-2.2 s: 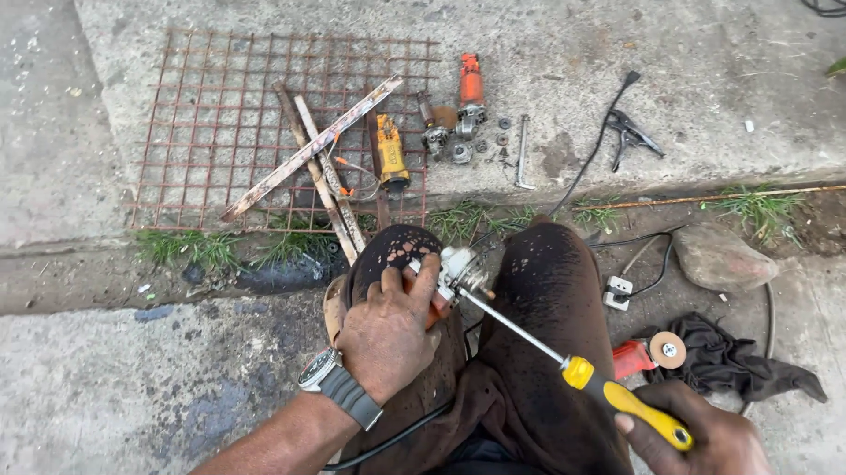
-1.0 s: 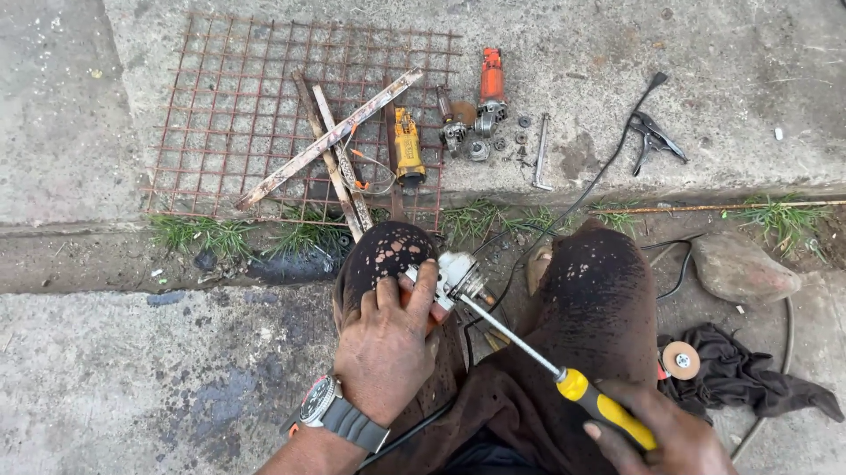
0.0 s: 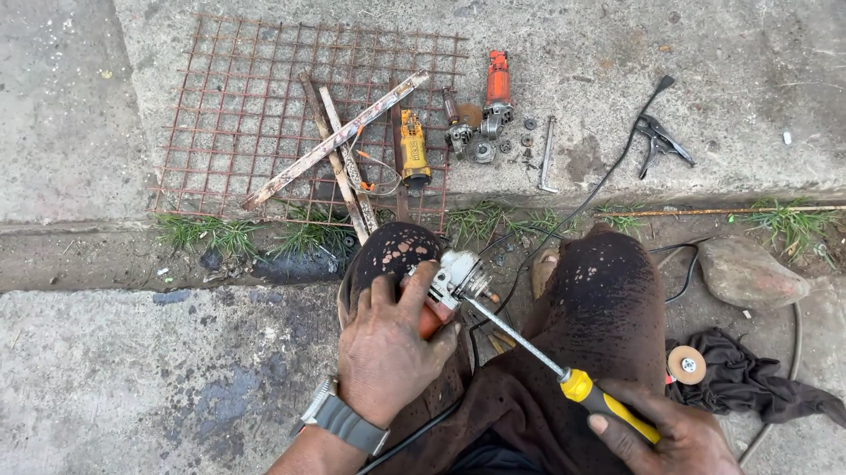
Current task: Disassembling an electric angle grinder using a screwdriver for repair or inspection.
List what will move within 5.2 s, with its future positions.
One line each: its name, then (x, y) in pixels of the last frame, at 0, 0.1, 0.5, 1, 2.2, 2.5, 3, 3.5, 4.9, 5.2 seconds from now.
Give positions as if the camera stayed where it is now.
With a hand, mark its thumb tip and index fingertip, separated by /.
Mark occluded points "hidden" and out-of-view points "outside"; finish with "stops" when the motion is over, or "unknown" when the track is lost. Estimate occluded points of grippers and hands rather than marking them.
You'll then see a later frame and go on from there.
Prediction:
yellow and black screwdriver: (572, 383) (571, 387) (570, 389) (571, 385) (566, 398) (571, 385) (575, 391) (573, 390) (570, 403) (566, 410)
right hand: (601, 430)/(605, 394) (595, 438)/(598, 395) (597, 431)/(607, 386) (598, 427)/(621, 400) (606, 437)/(594, 420) (603, 427)/(615, 387) (615, 437)/(623, 391) (613, 440)/(610, 391) (623, 439)/(600, 405) outside/(596, 420)

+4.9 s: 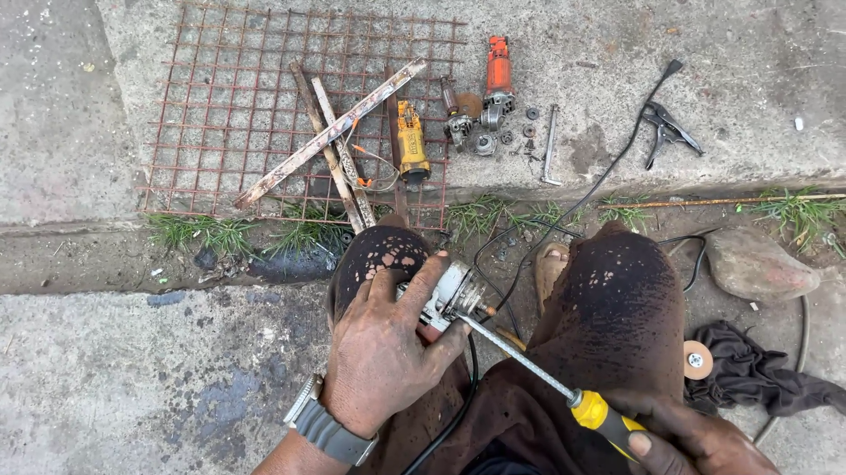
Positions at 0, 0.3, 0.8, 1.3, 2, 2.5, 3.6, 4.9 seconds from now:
orange and black angle grinder: (434, 319) (431, 321) (433, 323) (442, 319) (456, 324) (452, 324) (446, 323) (386, 358)
yellow and black screwdriver: (582, 402) (578, 410) (577, 411) (597, 394) (576, 386) (565, 385) (558, 385) hidden
left hand: (458, 329)/(443, 255) (460, 336)/(439, 256) (460, 336)/(440, 259) (464, 326)/(450, 254) (467, 336)/(464, 263) (464, 331)/(459, 259) (459, 335)/(453, 260) (429, 308)/(414, 232)
right hand: (638, 442)/(614, 405) outside/(609, 421) (631, 460)/(612, 421) (646, 443)/(638, 396) (616, 449)/(612, 392) (602, 432)/(597, 398) (601, 413)/(574, 390) unknown

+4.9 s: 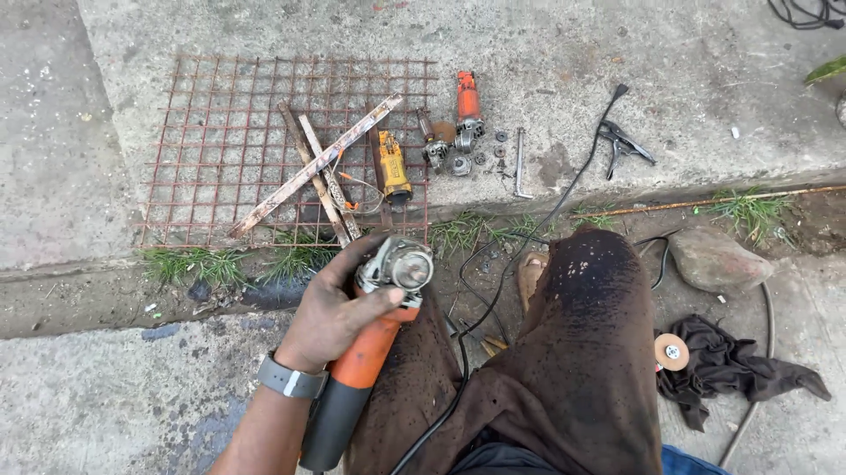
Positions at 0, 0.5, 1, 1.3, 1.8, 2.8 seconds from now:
orange and black angle grinder: (365, 350) (351, 342) (348, 333) (416, 321) (449, 324) (468, 323)
yellow and black screwdriver: hidden hidden hidden (528, 291) (493, 327) (516, 315)
left hand: (399, 300)/(384, 238) (349, 285)/(345, 234) (328, 262)/(324, 221) (370, 260)/(395, 215) (415, 265)/(396, 235) (410, 268)/(394, 263)

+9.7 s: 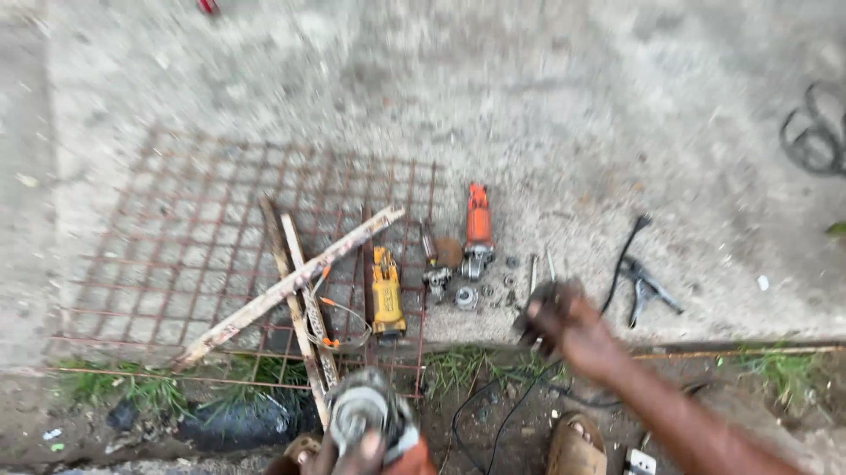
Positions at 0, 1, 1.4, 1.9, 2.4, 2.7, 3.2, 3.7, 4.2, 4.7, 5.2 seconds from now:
orange and black angle grinder: (386, 435) (488, 421) (496, 432) (510, 450) (513, 456) (511, 455) (506, 460) (505, 466) outside outside outside
yellow and black screwdriver: (555, 297) (624, 291) stops
left hand: (374, 450)/(397, 431) (492, 418)/(467, 337) (463, 396)/(487, 328) outside/(514, 399) outside/(520, 406) outside/(514, 401) outside/(514, 411) (524, 468)/(512, 419) (519, 468)/(519, 429) (519, 470)/(517, 431) (520, 465)/(520, 436)
right hand: (532, 308)/(529, 307) (526, 416)/(522, 401) (523, 432)/(503, 404) (566, 406)/(571, 393) (563, 432)/(562, 422) (557, 424)/(556, 422) (560, 432)/(557, 438) (558, 442)/(547, 442) (553, 452)/(555, 452) (562, 469)/(555, 459) (558, 451)/(551, 456)

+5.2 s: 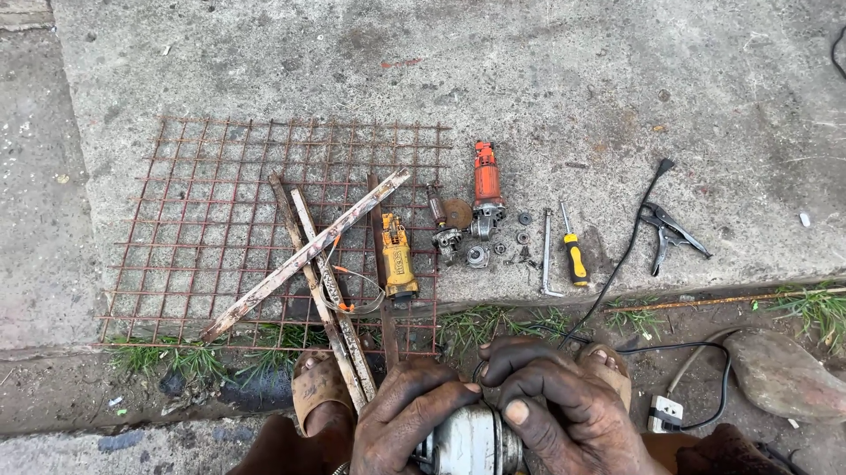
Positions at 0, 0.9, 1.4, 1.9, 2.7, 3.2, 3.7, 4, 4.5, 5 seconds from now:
orange and black angle grinder: (468, 442) (467, 441) (467, 439) (467, 440) (463, 425) (468, 434) (434, 410) (449, 419) (456, 427) (504, 417)
left hand: (470, 427)/(475, 400) (477, 435)/(475, 394) (476, 446)/(474, 396) (499, 467)/(475, 396) (507, 468)/(466, 378) (510, 472)/(475, 386) (464, 443)/(434, 363) (344, 442)/(381, 345) (318, 444)/(377, 368) (389, 367)/(459, 354)
right hand: (505, 412)/(503, 416) (501, 412)/(502, 417) (505, 425)/(502, 418) (503, 419)/(507, 419) (504, 399)/(500, 400) (505, 407)/(504, 408) (537, 343)/(518, 339) (479, 356)/(477, 368) (506, 370)/(509, 379) (541, 356)/(547, 359)

